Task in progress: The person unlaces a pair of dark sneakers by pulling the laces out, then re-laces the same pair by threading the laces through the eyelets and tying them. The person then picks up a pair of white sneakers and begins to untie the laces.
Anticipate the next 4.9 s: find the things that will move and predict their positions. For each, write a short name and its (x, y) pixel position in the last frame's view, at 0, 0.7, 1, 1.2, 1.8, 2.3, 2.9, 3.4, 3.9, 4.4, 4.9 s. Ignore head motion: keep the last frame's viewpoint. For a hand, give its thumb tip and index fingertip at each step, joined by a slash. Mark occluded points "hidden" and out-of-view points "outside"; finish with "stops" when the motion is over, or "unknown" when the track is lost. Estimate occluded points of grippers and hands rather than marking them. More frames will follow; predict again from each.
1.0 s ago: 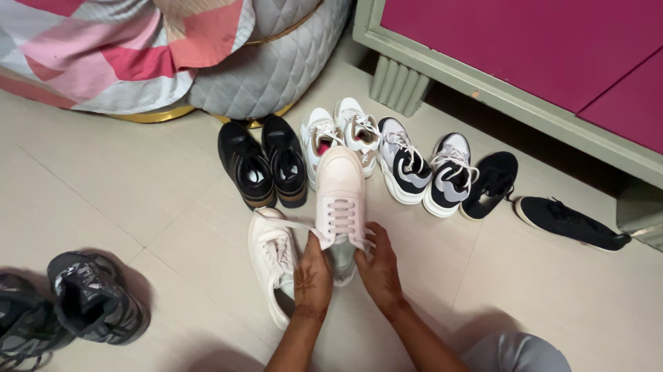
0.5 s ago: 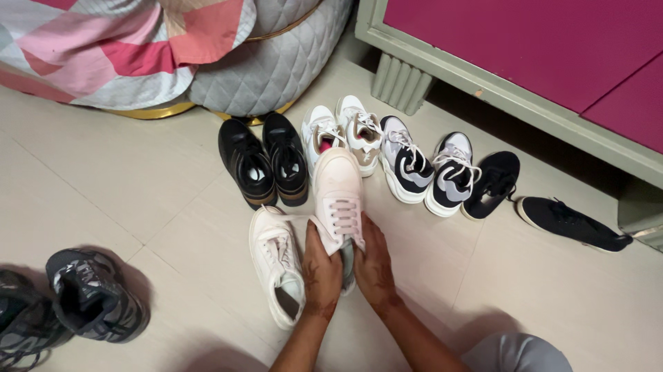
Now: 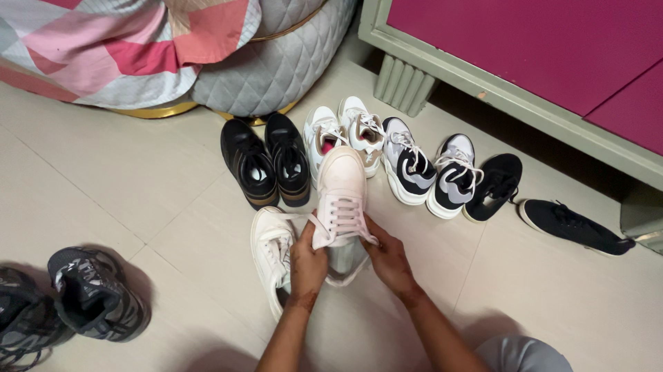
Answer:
pale pinkish-white lace-up sneaker: (341, 212) (349, 201) (343, 222) (336, 243) (340, 252) (337, 249) (337, 250) (340, 253) stops
left hand: (318, 244)/(316, 210) (328, 235)/(319, 203) (334, 239)/(320, 211) (334, 252)/(328, 235) (328, 243)/(323, 235) (326, 257)/(324, 244) (322, 257)/(318, 242) (335, 242)/(330, 241) (274, 220)/(280, 221) (191, 217)/(189, 217) (350, 269)/(354, 271)
right hand: (362, 238)/(361, 212) (360, 240)/(371, 205) (358, 243)/(364, 217) (350, 254)/(351, 234) (357, 235)/(354, 223) (345, 256)/(350, 240) (358, 253)/(359, 257) (345, 262)/(354, 256) (354, 266)/(359, 260) (435, 235)/(429, 235) (358, 265)/(364, 253)

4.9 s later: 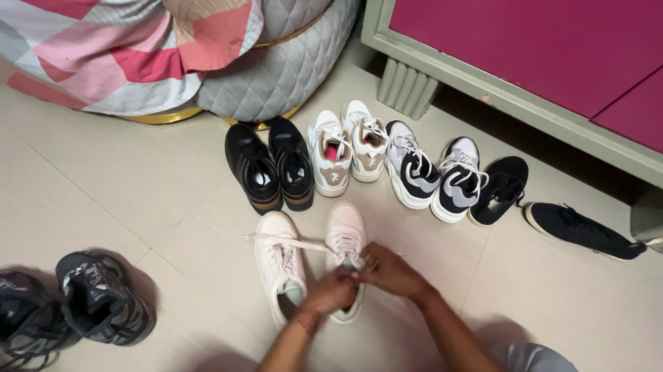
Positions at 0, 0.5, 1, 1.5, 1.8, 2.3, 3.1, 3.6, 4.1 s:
pale pinkish-white lace-up sneaker: (345, 256) (350, 217) (344, 195) (358, 191) (363, 188) (357, 188) (353, 217) (334, 252) (335, 246)
left hand: (353, 273)/(357, 275) (316, 245)/(342, 240) (298, 216)/(328, 202) (303, 216)/(342, 205) (304, 214)/(343, 203) (299, 208)/(339, 203) (308, 227)/(354, 225) (329, 241)/(337, 242) (323, 243)/(337, 241)
right hand: (361, 269)/(367, 257) (355, 266)/(362, 243) (358, 260)/(372, 226) (354, 268)/(360, 223) (353, 269)/(359, 224) (352, 264)/(366, 216) (364, 271)/(368, 254) (393, 220)/(396, 214) (376, 165)/(376, 142)

